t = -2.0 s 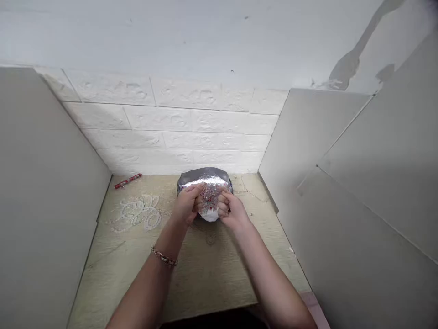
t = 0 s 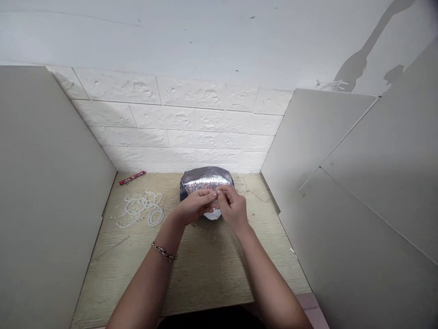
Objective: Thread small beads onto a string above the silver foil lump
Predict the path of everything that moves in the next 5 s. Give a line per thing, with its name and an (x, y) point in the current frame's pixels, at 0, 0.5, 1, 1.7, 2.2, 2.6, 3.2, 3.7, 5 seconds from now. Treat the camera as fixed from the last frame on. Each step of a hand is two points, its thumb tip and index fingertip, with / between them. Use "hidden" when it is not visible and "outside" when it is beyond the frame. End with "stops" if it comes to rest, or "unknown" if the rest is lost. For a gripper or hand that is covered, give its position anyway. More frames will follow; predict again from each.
thin beading string: (216, 192) (217, 189) (220, 191) (211, 182) (207, 184) (209, 185) (213, 187) (220, 189) (214, 189)
left hand: (217, 195)/(218, 201) (220, 189)/(215, 198) (224, 193)/(227, 197) (196, 178)/(199, 178) (198, 179)/(199, 181) (206, 182)/(206, 188) (215, 186)/(214, 194) (220, 191)/(222, 190) (215, 187)/(211, 196)
right hand: (219, 193)/(215, 193) (221, 187)/(219, 191) (219, 195)/(223, 186) (229, 186)/(226, 194) (218, 192)/(218, 185) (223, 189)/(219, 186) (228, 185)/(225, 192) (224, 184)/(220, 194) (218, 195)/(215, 189)

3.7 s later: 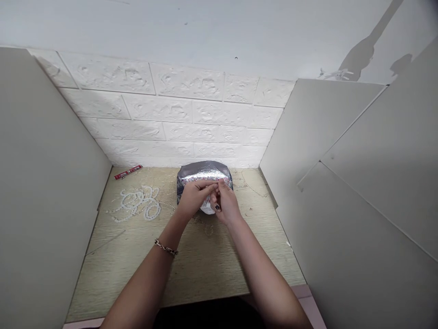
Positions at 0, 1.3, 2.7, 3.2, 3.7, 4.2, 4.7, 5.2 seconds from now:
left hand: (217, 186)/(219, 185) (211, 182)/(208, 190) (216, 182)/(213, 193) (215, 183)/(212, 192) unknown
right hand: (221, 179)/(217, 188) (215, 189)/(212, 184) (217, 181)/(215, 186) (217, 182)/(214, 187) (217, 182)/(215, 189) (215, 185)/(213, 182) (216, 184)/(211, 186) (219, 186)/(214, 188)

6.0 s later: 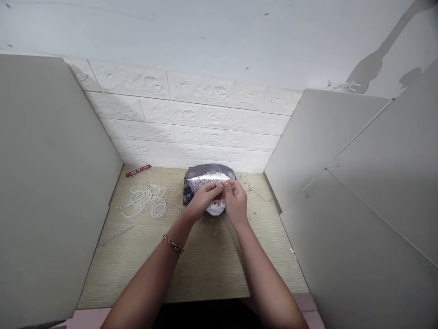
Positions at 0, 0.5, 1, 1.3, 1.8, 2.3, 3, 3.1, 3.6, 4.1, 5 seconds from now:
thin beading string: (224, 186) (227, 193) (228, 201) (229, 199) (220, 185) (220, 185) (217, 187) (217, 187) (219, 187) (221, 183) (221, 188)
left hand: (224, 186)/(222, 194) (231, 196)/(232, 199) (229, 205)/(230, 208) (230, 202)/(229, 202) (223, 183)/(214, 192) (221, 184)/(213, 192) (219, 184)/(212, 194) (219, 184)/(212, 194) (219, 184)/(210, 196) (217, 180)/(219, 190) (218, 190)/(213, 198)
right hand: (227, 183)/(224, 187) (230, 184)/(231, 181) (234, 184)/(230, 183) (232, 185)/(228, 182) (232, 183)/(230, 186) (221, 191)/(218, 184) (222, 191)/(219, 188) (222, 191)/(220, 189) (222, 191)/(219, 189) (227, 186)/(225, 185) (224, 186)/(224, 186)

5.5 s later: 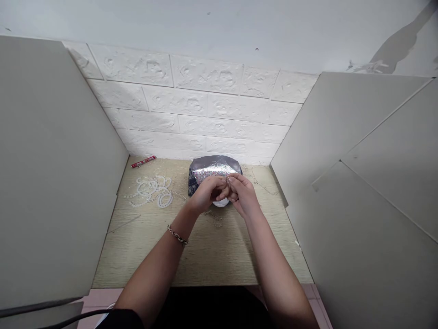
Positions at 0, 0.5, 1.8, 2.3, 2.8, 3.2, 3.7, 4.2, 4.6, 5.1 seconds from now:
left hand: (226, 182)/(216, 190) (225, 181)/(215, 190) (224, 183)/(212, 189) (224, 182)/(212, 188) (227, 178)/(222, 192) (230, 176)/(226, 189) stops
right hand: (230, 178)/(229, 179) (230, 178)/(228, 179) (229, 179)/(228, 179) (229, 179)/(228, 180) (229, 180)/(228, 180) (232, 178)/(232, 177) (232, 178)/(231, 177) (230, 180)/(229, 179) (228, 182)/(226, 183) (233, 167)/(230, 169)

